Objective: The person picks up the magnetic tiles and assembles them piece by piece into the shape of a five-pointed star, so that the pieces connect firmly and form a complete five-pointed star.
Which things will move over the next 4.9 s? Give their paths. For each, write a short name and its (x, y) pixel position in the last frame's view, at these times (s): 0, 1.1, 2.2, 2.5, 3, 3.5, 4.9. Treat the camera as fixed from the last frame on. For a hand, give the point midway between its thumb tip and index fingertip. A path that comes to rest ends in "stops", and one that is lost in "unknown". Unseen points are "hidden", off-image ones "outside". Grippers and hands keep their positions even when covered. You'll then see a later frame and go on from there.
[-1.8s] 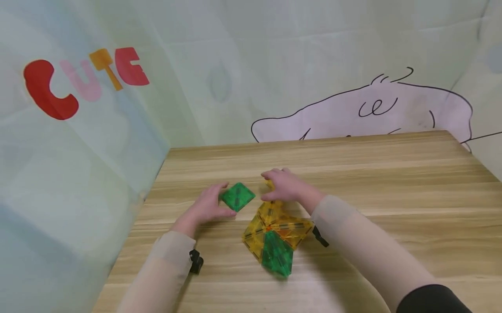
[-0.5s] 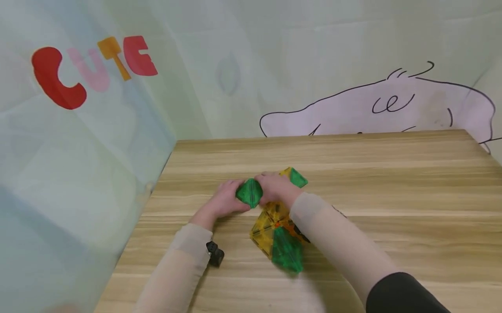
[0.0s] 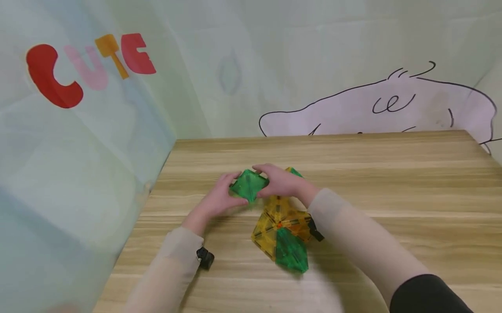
green magnetic tile pyramid: (249, 185) (258, 212) (260, 242) (260, 242) (261, 243) (260, 248) (263, 250)
left hand: (236, 186) (246, 209) (249, 234) (249, 236) (249, 239) (250, 244) (258, 243)
right hand: (245, 180) (255, 200) (257, 229) (255, 228) (256, 226) (262, 229) (264, 231)

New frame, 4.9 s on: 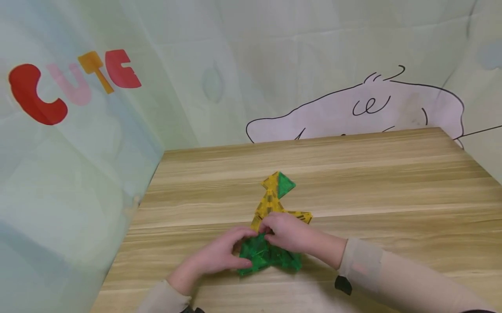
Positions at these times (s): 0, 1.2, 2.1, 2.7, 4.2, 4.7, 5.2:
yellow and green magnetic tile pyramid: (278, 184) (278, 184) (278, 184) (278, 184) (277, 183) (277, 166) (262, 173)
left hand: (248, 247) (250, 246) (243, 199) (250, 183) (258, 183) (261, 168) (248, 161)
right hand: (254, 235) (260, 232) (271, 190) (283, 184) (275, 183) (277, 163) (261, 166)

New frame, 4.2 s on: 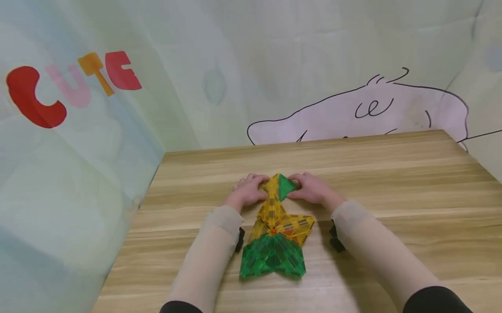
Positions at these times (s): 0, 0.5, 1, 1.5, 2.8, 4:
yellow and green magnetic tile pyramid: (279, 186) (280, 169) (265, 177) (250, 200) (246, 225) (250, 227)
left hand: (260, 186) (263, 171) (250, 164) (230, 189) (227, 221) (231, 221)
right hand: (277, 186) (279, 165) (263, 169) (248, 186) (235, 217) (247, 208)

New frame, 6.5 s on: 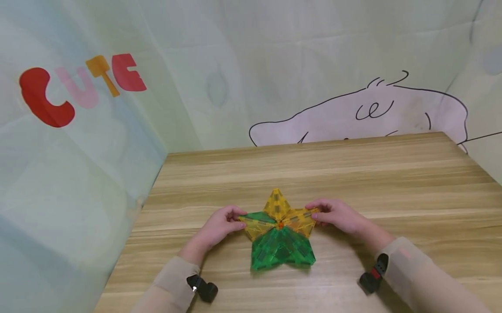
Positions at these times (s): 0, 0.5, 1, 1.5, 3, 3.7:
green magnetic tile pyramid: (267, 249) (267, 248) (267, 246) (267, 244) (273, 241) (281, 237)
yellow and green magnetic tile pyramid: (256, 223) (259, 222) (260, 221) (260, 220) (266, 217) (274, 214)
magnetic tile star assembly: (288, 227) (288, 226) (288, 224) (288, 224) (293, 221) (302, 217)
left hand: (237, 219) (239, 216) (239, 213) (239, 211) (243, 209) (250, 206)
right hand: (298, 211) (299, 212) (300, 211) (302, 209) (307, 203) (316, 201)

